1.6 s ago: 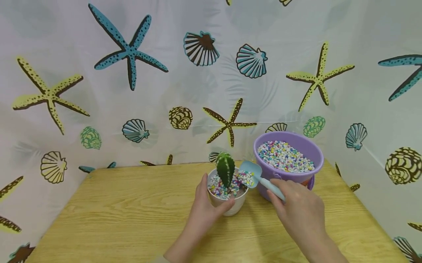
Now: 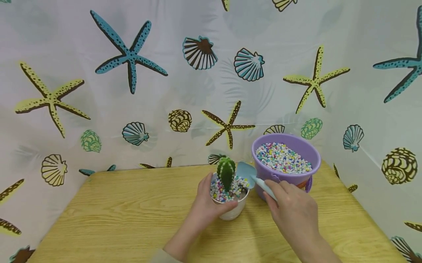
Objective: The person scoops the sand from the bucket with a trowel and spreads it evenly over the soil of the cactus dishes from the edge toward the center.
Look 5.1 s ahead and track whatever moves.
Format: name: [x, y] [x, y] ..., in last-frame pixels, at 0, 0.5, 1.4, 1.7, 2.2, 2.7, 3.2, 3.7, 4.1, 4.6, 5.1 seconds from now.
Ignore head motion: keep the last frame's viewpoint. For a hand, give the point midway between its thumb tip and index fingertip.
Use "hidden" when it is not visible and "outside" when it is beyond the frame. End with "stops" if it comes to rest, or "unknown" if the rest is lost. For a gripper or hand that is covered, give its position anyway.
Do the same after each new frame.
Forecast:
light blue plastic trowel: [256, 180] [255, 179] [255, 179] [259, 175] [267, 166] [291, 152] [301, 152] [310, 156] [315, 160] [318, 160] [315, 164]
right hand: [248, 182] [247, 182] [248, 181] [253, 178] [259, 170] [281, 152] [288, 150] [295, 153] [300, 156] [304, 155] [301, 158]

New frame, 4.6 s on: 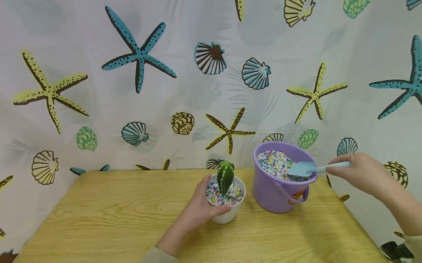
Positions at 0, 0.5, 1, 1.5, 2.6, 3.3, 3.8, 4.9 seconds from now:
light blue plastic trowel: [318, 169] [315, 172] [310, 172] [303, 172] [292, 167] [289, 166] [289, 166] [297, 165]
right hand: [304, 163] [301, 166] [295, 166] [291, 167] [277, 164] [276, 165] [275, 165] [282, 163]

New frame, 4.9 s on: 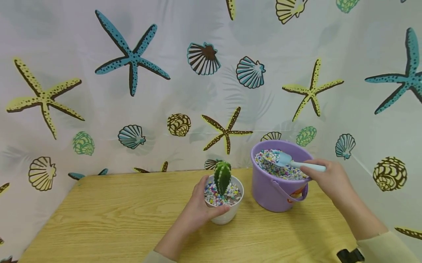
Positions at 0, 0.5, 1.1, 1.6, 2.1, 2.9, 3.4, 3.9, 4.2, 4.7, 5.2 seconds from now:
light blue plastic trowel: [295, 164] [296, 165] [297, 167] [297, 167] [297, 168] [297, 168] [291, 170] [278, 174] [272, 177] [264, 182] [257, 186]
right hand: [280, 161] [283, 162] [284, 165] [283, 166] [284, 166] [283, 166] [278, 168] [268, 172] [264, 174] [256, 178] [250, 182]

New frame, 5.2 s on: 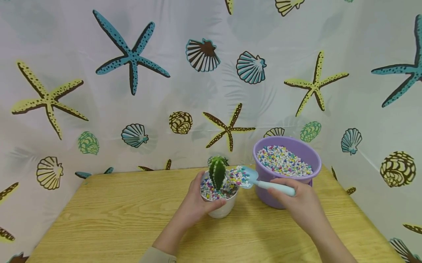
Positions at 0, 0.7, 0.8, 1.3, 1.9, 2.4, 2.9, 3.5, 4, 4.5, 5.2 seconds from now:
right hand: [252, 179] [246, 183] [246, 183] [245, 182] [244, 182] [243, 182] [243, 182] [243, 182] [243, 182] [243, 182] [242, 186]

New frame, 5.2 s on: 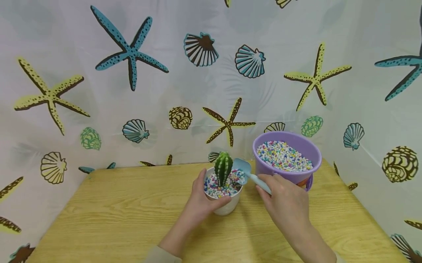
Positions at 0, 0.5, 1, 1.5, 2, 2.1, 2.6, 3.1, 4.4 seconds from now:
light blue plastic trowel: [251, 176] [252, 176] [251, 174] [251, 174] [252, 174] [252, 174] [253, 172] [254, 170] [273, 162]
right hand: [241, 178] [242, 177] [241, 176] [241, 175] [242, 176] [242, 176] [243, 174] [246, 173] [263, 164]

